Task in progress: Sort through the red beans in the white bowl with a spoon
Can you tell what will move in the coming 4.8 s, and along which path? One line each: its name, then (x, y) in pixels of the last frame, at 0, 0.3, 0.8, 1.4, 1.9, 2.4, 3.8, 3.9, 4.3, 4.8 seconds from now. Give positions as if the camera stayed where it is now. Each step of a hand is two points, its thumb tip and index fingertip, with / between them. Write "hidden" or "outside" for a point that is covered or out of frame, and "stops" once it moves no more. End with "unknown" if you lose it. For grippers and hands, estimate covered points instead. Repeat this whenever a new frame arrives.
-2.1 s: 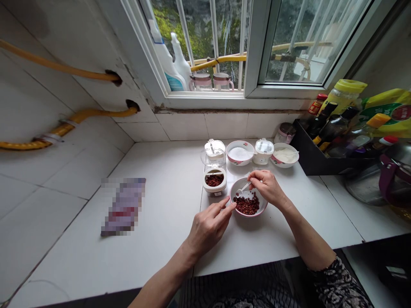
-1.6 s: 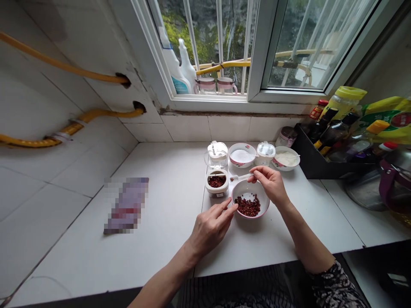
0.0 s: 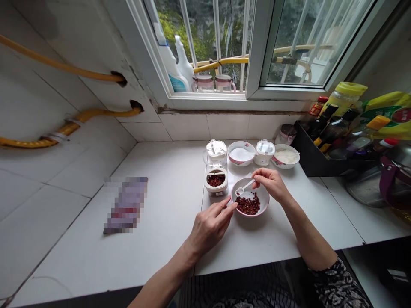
small white plastic spoon: (246, 186) (241, 173) (242, 173) (244, 190) (246, 188) (246, 185) (253, 188) (250, 188) (246, 187) (246, 185)
right hand: (253, 176)/(252, 178) (250, 168)/(249, 169) (253, 170)/(249, 172) (249, 182)/(246, 187) (252, 180)/(249, 182) (254, 175)/(253, 177) (258, 178)/(253, 184) (254, 180)/(250, 186) (253, 178)/(250, 182) (253, 174)/(252, 178)

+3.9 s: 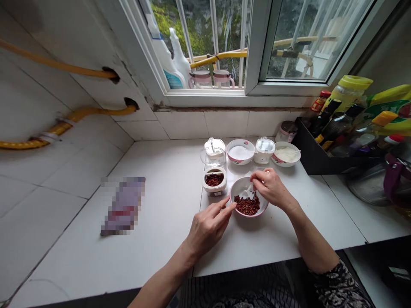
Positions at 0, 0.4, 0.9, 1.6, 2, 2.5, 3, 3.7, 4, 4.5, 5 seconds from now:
small white plastic spoon: (250, 187) (245, 187) (246, 184) (246, 177) (244, 189) (244, 187) (243, 192) (246, 197) (248, 192) (243, 176) (228, 174)
right hand: (253, 179)/(250, 186) (252, 177)/(249, 181) (253, 174)/(251, 177) (257, 171)/(252, 174) (249, 181)/(244, 186) (253, 176)/(249, 179) (249, 183)/(245, 188) (252, 185)/(248, 191) (254, 180)/(252, 185) (252, 167)/(250, 170) (247, 174)/(239, 176)

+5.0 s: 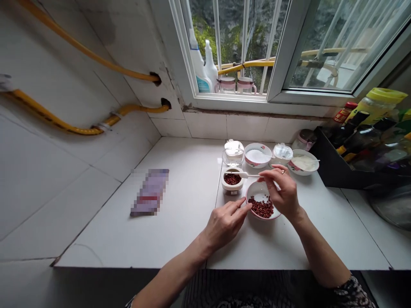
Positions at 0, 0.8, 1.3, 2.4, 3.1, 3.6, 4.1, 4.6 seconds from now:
small white plastic spoon: (248, 175) (268, 191) (262, 194) (248, 173) (264, 189) stops
right hand: (266, 177)/(258, 178) (275, 183)/(269, 188) (269, 185)/(264, 191) (262, 171)/(257, 171) (270, 183)/(265, 188) (272, 180)/(269, 183) stops

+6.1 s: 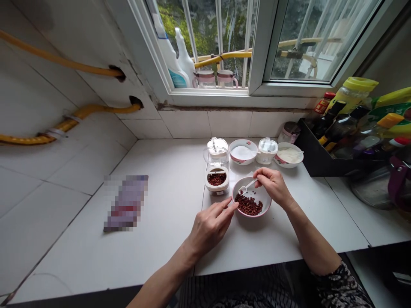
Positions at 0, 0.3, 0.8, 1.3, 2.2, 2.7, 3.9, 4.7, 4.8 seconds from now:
small white plastic spoon: (248, 185) (248, 185) (248, 183) (227, 176) (246, 188) (248, 187) (228, 175) (246, 187) (247, 187)
right hand: (258, 176)/(254, 180) (258, 177)/(253, 181) (257, 174)/(253, 177) (241, 179)/(233, 182) (254, 178)/(249, 183) (256, 178)/(251, 184) (243, 176)/(236, 176) (252, 180)/(248, 185) (254, 179)/(250, 182)

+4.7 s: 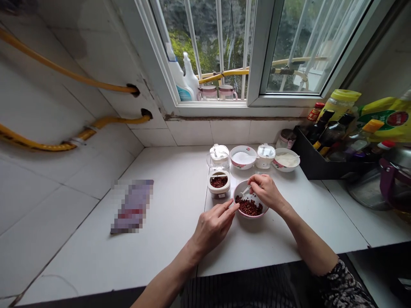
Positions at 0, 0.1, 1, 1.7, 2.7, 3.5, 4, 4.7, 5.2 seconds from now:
small white plastic spoon: (247, 190) (247, 189) (248, 189) (248, 190) (250, 190) (231, 175) (257, 183) (252, 188) (251, 189)
right hand: (252, 183)/(248, 187) (253, 182)/(250, 185) (253, 183)/(250, 187) (254, 182)/(252, 185) (256, 181)/(253, 185) (244, 175)/(239, 175) (263, 176)/(259, 181) (260, 180)/(256, 184) (259, 181)/(255, 184)

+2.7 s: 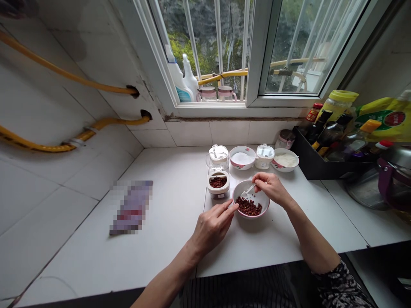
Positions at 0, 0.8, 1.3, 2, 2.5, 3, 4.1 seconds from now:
small white plastic spoon: (249, 190) (231, 175) (257, 183) (251, 188) (250, 189) (250, 186) (237, 174)
right hand: (255, 182)/(252, 185) (243, 175)/(238, 175) (262, 176)/(258, 181) (259, 180)/(255, 184) (258, 181)/(254, 184) (258, 178)/(255, 180) (250, 170)/(246, 172)

